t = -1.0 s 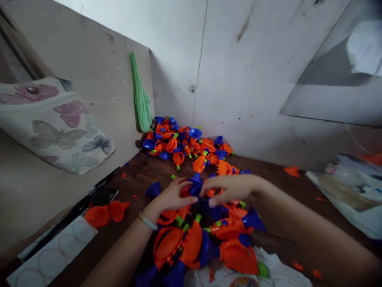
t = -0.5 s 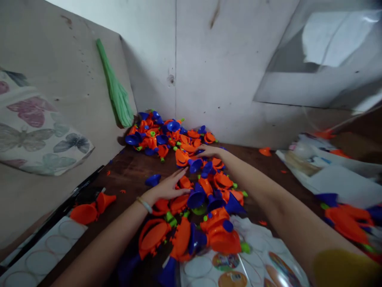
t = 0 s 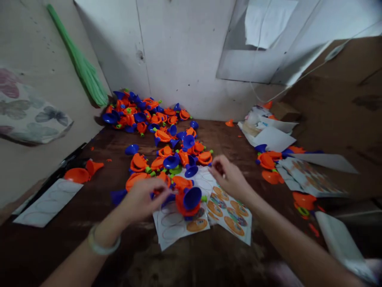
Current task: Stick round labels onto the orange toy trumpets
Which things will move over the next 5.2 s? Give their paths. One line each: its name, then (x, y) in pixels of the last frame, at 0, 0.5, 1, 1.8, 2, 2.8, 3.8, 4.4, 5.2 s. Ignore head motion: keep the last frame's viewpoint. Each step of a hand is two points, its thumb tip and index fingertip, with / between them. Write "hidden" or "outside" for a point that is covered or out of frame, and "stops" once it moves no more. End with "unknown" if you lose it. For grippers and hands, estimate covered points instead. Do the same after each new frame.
orange toy trumpet with blue bell: (188, 203) (178, 174) (162, 196) (166, 202) (166, 202) (166, 202) (166, 202) (153, 194) (181, 211)
partly used sticker sheet: (182, 222) (187, 218) (204, 219) outside outside (224, 286) (216, 264) (197, 243) (197, 243)
orange oval sticker: hidden hidden hidden hidden hidden hidden (223, 225) (214, 210) (197, 164)
colourful oval sticker: hidden hidden hidden hidden (222, 235) (220, 235) hidden (240, 218) (227, 156)
left hand: (171, 188)/(172, 192) (181, 189)/(190, 177) (162, 196)/(161, 197) (220, 229)/(211, 208) (220, 231)/(213, 210) (222, 234)/(212, 213) (215, 215)/(206, 203) (183, 184)/(185, 178) (178, 227)/(162, 190)
right hand: (207, 168)/(206, 167) (198, 217)/(197, 203) (218, 204)/(217, 195) (222, 230)/(218, 230) (223, 232)/(219, 234) (223, 238)/(215, 238) (224, 226)/(228, 217) (217, 236)/(221, 227) (202, 195)/(228, 166)

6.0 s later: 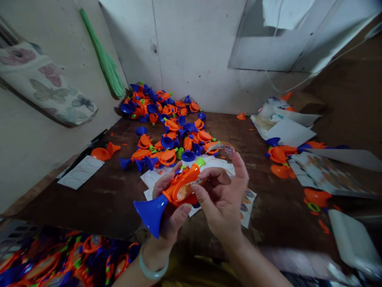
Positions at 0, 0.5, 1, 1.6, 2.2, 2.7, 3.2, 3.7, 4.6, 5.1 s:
orange toy trumpet with blue bell: (180, 188) (180, 187) (179, 189) (181, 189) (188, 176) (177, 181) (177, 182) (178, 180) (169, 179) (171, 179)
orange oval sticker: (186, 191) (186, 190) (188, 192) (189, 191) (188, 180) hidden hidden hidden hidden hidden
colourful oval sticker: (221, 147) (222, 141) (222, 143) (217, 144) (225, 140) (181, 185) (177, 186) (178, 182) (169, 182) (170, 183)
left hand: (186, 204)/(171, 177) (184, 196)/(170, 176) (183, 195)/(172, 181) (183, 196)/(171, 183) (178, 184)/(179, 171) (173, 191)/(162, 169) (174, 196)/(170, 172) (176, 190)/(169, 172) (177, 200)/(167, 173) (175, 195)/(167, 174)
right hand: (194, 184)/(232, 154) (194, 186)/(232, 155) (198, 182)/(235, 156) (196, 174)/(227, 155) (202, 167)/(234, 142) (190, 182)/(195, 176) (186, 177)/(195, 175) (185, 176)/(193, 173) (180, 174)/(191, 170) (179, 175)/(190, 172)

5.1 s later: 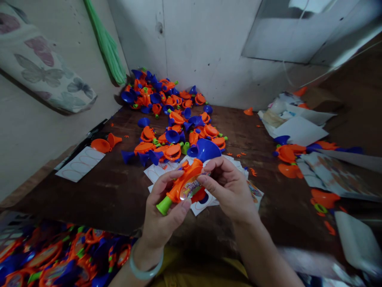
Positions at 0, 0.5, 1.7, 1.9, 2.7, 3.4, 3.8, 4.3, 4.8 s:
orange toy trumpet with blue bell: (187, 182) (187, 182) (126, 187) (126, 191) stops
partly used sticker sheet: (201, 204) (201, 204) (199, 187) (200, 185) (198, 218) (197, 224) (198, 228) (194, 212) (195, 213)
colourful oval sticker: (190, 188) (189, 187) (126, 184) (123, 190) stops
colourful oval sticker: hidden hidden (213, 182) (214, 180) (212, 209) (209, 211) (208, 212) (258, 182) (214, 172)
orange oval sticker: hidden hidden (216, 192) (217, 190) (222, 216) (220, 223) (221, 225) (211, 208) (212, 208)
left hand: (188, 197)/(179, 173) (186, 194)/(177, 174) (133, 189)/(120, 178) (176, 183)/(172, 168) (205, 187)/(199, 170) (200, 185)/(195, 169) (195, 178)/(189, 168) (186, 168)/(177, 157) (185, 169)/(178, 160)
right hand: (194, 176)/(205, 173) (192, 176)/(202, 173) (213, 186)/(214, 169) (216, 181)/(215, 167) (226, 199)/(221, 202) (222, 196)/(218, 193) (227, 200)/(220, 209) (244, 204)/(269, 188) (222, 199)/(241, 180)

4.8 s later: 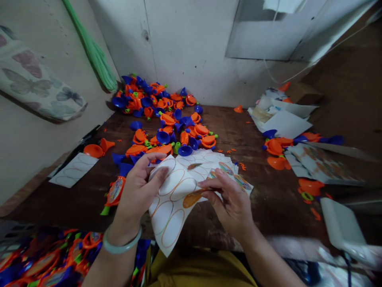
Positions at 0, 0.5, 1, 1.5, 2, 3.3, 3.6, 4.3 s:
orange toy trumpet with blue bell: (184, 140) (184, 140) (184, 137) (171, 167) (179, 192) (172, 180) (169, 181) (166, 177)
partly used sticker sheet: (175, 203) (175, 194) (187, 179) (165, 189) stops
colourful oval sticker: (195, 166) (227, 171) (184, 129) (235, 132) (216, 142) (203, 138) (203, 132) (202, 121)
orange oval sticker: (193, 199) (191, 192) (195, 166) (198, 140) (191, 178) (180, 183) (179, 186) (176, 183)
left hand: (169, 166)/(164, 158) (170, 161)/(170, 158) (182, 175)/(187, 174) (176, 170)/(161, 156) (173, 189)/(176, 172) (174, 190)/(169, 183) (176, 193)/(169, 187) (173, 190)/(162, 175)
right hand: (205, 190)/(214, 170) (209, 187)/(230, 170) (186, 145)/(182, 130) (191, 179)/(237, 154) (191, 186)/(238, 145) (182, 179)/(221, 150) unknown

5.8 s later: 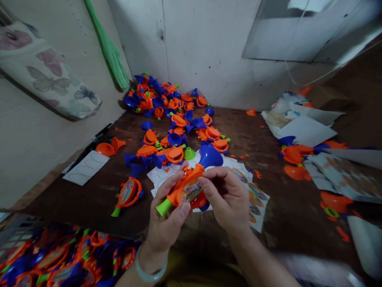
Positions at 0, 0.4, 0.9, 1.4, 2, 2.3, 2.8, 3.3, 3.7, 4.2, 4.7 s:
orange toy trumpet with blue bell: (189, 188) (186, 186) (125, 182) (127, 193) stops
full sheet of oval stickers: (252, 203) (252, 203) (236, 197) (238, 195) (251, 190) (242, 215) (216, 181) (213, 179) (219, 181) (221, 180) (228, 183)
colourful oval sticker: (191, 191) (188, 188) (123, 180) (125, 192) stops
left hand: (185, 199)/(179, 174) (184, 195)/(175, 174) (123, 188)/(110, 183) (147, 196)/(140, 184) (225, 204)/(244, 194) (214, 188)/(223, 175) (194, 188)/(195, 180) (195, 197)/(192, 178) (195, 199)/(194, 181) (197, 199)/(191, 169) (191, 196)/(196, 179)
right hand: (199, 178)/(202, 179) (196, 174)/(196, 176) (230, 165)/(235, 156) (246, 198)/(252, 181) (273, 184)/(265, 179) (262, 180)/(257, 180) (225, 192)/(221, 186) (231, 193)/(228, 183) (240, 197)/(232, 197) (241, 197)/(236, 196) (249, 202)/(243, 198)

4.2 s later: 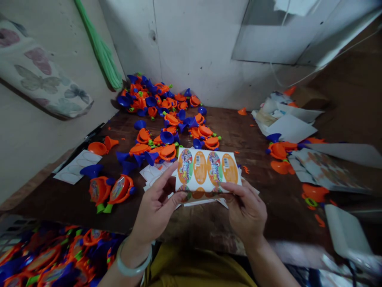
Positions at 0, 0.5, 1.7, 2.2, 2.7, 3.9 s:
full sheet of oval stickers: (208, 173) (214, 175) (189, 180) (180, 193) (179, 179) (181, 174)
colourful oval sticker: hidden hidden (177, 194) (169, 161) (190, 154) (202, 166)
left hand: (185, 190)/(179, 163) (179, 188)/(183, 171) (177, 175)/(176, 171) (166, 174)/(171, 176) (174, 182)/(173, 183) (174, 173)/(167, 173)
right hand: (225, 187)/(219, 186) (232, 191)/(223, 185) (183, 185)/(179, 188) (185, 185)/(186, 161) (188, 177)/(187, 169) (189, 180)/(182, 177)

